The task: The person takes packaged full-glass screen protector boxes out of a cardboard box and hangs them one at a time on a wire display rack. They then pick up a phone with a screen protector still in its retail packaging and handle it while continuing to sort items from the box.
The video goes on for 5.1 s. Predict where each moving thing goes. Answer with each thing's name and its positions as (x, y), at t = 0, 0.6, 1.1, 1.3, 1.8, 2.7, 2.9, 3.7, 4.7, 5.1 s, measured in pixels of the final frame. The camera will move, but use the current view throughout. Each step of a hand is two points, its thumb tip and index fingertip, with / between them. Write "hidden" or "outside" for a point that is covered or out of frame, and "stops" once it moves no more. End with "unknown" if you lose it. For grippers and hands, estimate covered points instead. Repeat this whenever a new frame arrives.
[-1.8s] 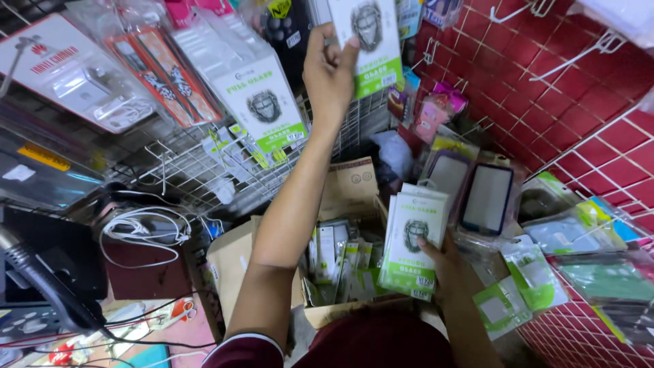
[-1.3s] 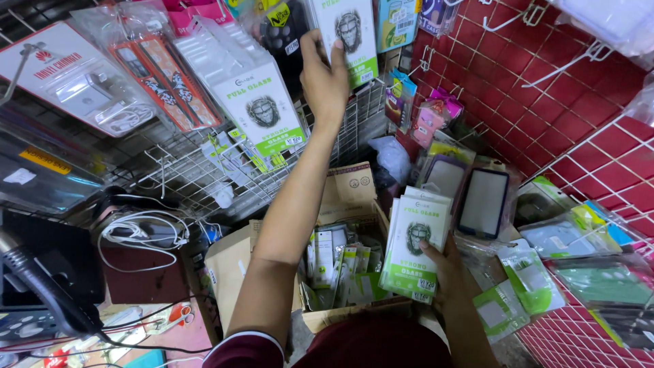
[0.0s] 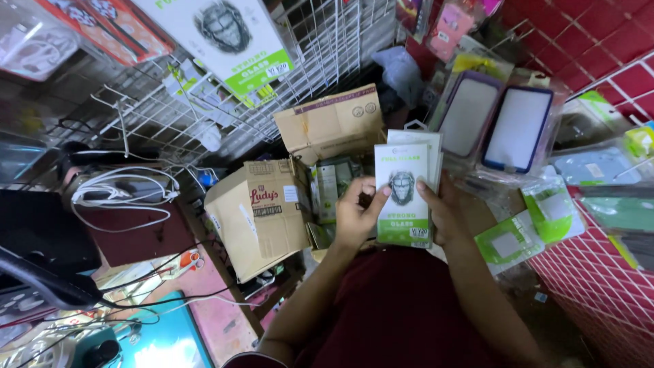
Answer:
stack of white and green screen protector boxes: (425, 174) (414, 183) (413, 182) (425, 182) (429, 177) (413, 186) (415, 185) (415, 183) (420, 182) (414, 194)
white and green screen protector box: (402, 192) (365, 182) (343, 184) (385, 188) (390, 189) outside outside outside outside hidden
left hand: (387, 189)/(380, 184) (350, 174)/(359, 170) (342, 177)/(369, 177) (359, 174)/(368, 171) (379, 188)/(378, 175) outside outside outside (407, 180)/(394, 160) (392, 193)/(387, 183)
right hand: (419, 184)/(422, 169) (423, 180)/(428, 162) (424, 178)/(425, 160) (420, 183)/(426, 160) (422, 183)/(434, 158) (419, 183)/(426, 164) (421, 183)/(428, 163) (420, 182)/(428, 161) (424, 185)/(435, 163) (425, 183)/(427, 167)

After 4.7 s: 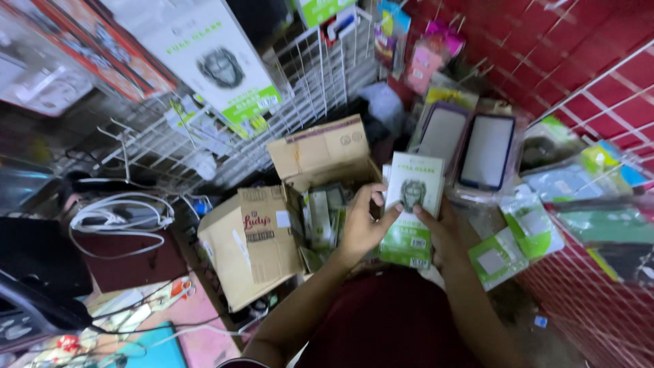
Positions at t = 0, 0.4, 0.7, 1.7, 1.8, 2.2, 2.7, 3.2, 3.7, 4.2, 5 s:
stack of white and green screen protector boxes: (412, 208) (407, 219) (403, 219) (404, 216) (403, 216) (418, 216) (408, 215) (411, 216) (407, 215) (407, 213) (403, 220)
white and green screen protector box: hidden (401, 211) (397, 210) (338, 203) (340, 206) (382, 209) (362, 112) outside outside outside outside
left hand: (398, 205)/(385, 187) (385, 218)/(380, 209) (380, 215)/(377, 214) (340, 200)/(362, 203) (343, 202)/(362, 200) (366, 211)/(365, 205) (350, 126)/(344, 113) outside outside (370, 125)/(359, 105) (375, 224)/(368, 217)
right hand: (416, 210)/(425, 190) (416, 209)/(417, 193) (411, 206)/(416, 186) (410, 205)/(413, 188) (408, 206)/(412, 187) (405, 211)/(413, 189) (409, 208)/(417, 187) (414, 209)/(424, 187) (410, 210)/(418, 188) (414, 206)/(421, 186) (406, 208)/(410, 188)

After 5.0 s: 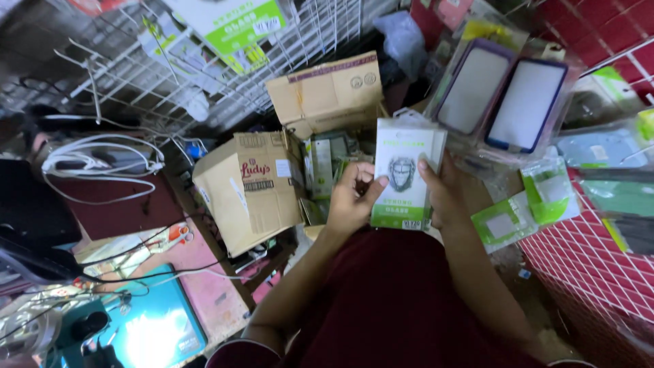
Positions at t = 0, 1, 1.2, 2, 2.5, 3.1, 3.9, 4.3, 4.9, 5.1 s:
stack of white and green screen protector boxes: (414, 176) (412, 169) (412, 168) (404, 168) (408, 167) (405, 158) (401, 162) (395, 174) (402, 178) (401, 180)
white and green screen protector box: (402, 175) (333, 139) (364, 150) outside outside outside outside outside stops
left hand: (385, 180)/(377, 172) (336, 139)/(366, 144) (348, 139)/(361, 137) outside outside outside outside (332, 19)/outside (388, 185)/(370, 162) (382, 179)/(373, 171)
right hand: (420, 163)/(425, 141) (424, 157)/(427, 141) (421, 160)/(427, 139) (410, 164)/(417, 143) (415, 163)/(422, 143) (411, 152)/(419, 136) (409, 155)/(418, 137) (402, 177)/(402, 155) (420, 164)/(419, 150) (422, 162)/(418, 147)

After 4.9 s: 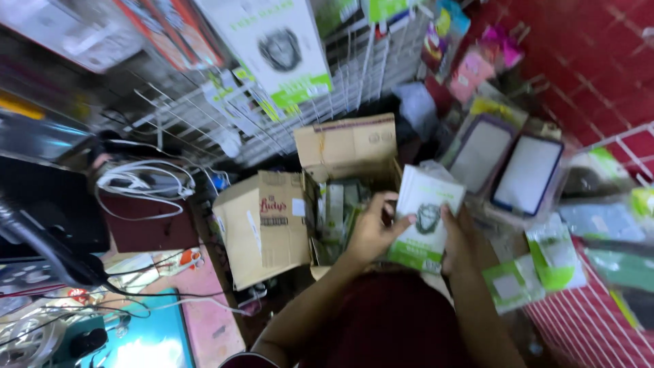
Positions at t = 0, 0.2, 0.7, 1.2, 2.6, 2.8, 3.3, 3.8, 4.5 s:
stack of white and green screen protector boxes: (425, 219) (424, 220) (443, 215) (426, 215) stops
white and green screen protector box: hidden hidden (411, 217) (362, 201) (377, 79) (360, 11) outside outside (348, 15)
left hand: (414, 222)/(398, 199) (408, 216)/(400, 208) (397, 212)/(391, 208) (363, 189)/(391, 202) (364, 111)/(356, 92) (349, 49)/(337, 35) (328, 9)/(316, 3) (325, 32)/(305, 21) (415, 208)/(406, 186)
right hand: (444, 208)/(443, 195) (447, 206)/(442, 192) (444, 204)/(443, 190) (446, 202)/(444, 190) (430, 207)/(439, 188) (429, 209)/(436, 192) (437, 212)/(445, 196) (435, 211)/(444, 191) (431, 212)/(442, 196)

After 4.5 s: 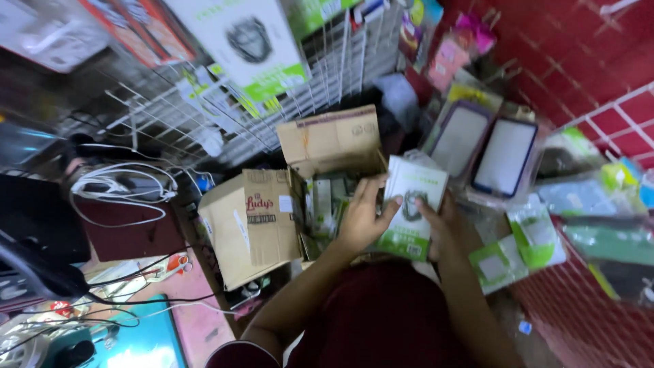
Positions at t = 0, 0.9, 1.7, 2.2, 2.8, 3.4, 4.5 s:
stack of white and green screen protector boxes: (412, 208) (424, 212) (417, 197) (414, 196) (426, 198) (410, 197) (405, 195)
white and green screen protector box: hidden (396, 201) (370, 185) (366, 193) (388, 194) (360, 49) outside
left hand: (399, 199)/(389, 178) (384, 203)/(376, 191) (368, 193)/(374, 183) (361, 196)/(378, 188) (372, 200)/(370, 185) (342, 84)/(331, 61) (282, 34)/(269, 24)
right hand: (417, 203)/(426, 187) (431, 217)/(408, 194) (427, 206)/(425, 184) (421, 208)/(421, 185) (417, 211)/(423, 184) (415, 208)/(420, 188) (411, 205)/(414, 182)

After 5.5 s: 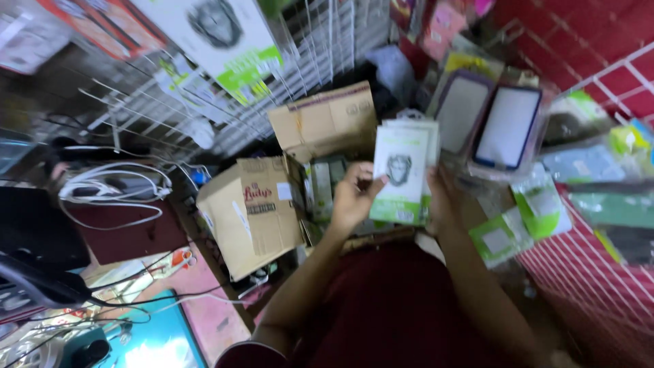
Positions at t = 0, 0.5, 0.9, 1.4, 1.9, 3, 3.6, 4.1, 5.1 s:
stack of white and green screen protector boxes: (419, 171) (425, 171) (412, 172) (409, 173) (424, 170) (408, 176) (406, 178) (406, 176) (424, 174)
white and green screen protector box: (400, 174) (396, 178) (349, 173) (347, 174) (387, 171) outside outside outside hidden
left hand: (386, 180)/(378, 171) (379, 178)/(379, 174) (359, 174)/(372, 165) (350, 169)/(374, 170) (372, 171)/(373, 164) outside outside (284, 79)/(277, 80) (380, 186)/(374, 180)
right hand: (432, 171)/(422, 160) (422, 176)/(423, 156) (427, 174)/(425, 155) (424, 175)/(420, 159) (414, 181)/(418, 158) (415, 183)/(419, 164) (414, 184)/(415, 164) (417, 181)/(416, 166) (424, 178)/(420, 164)

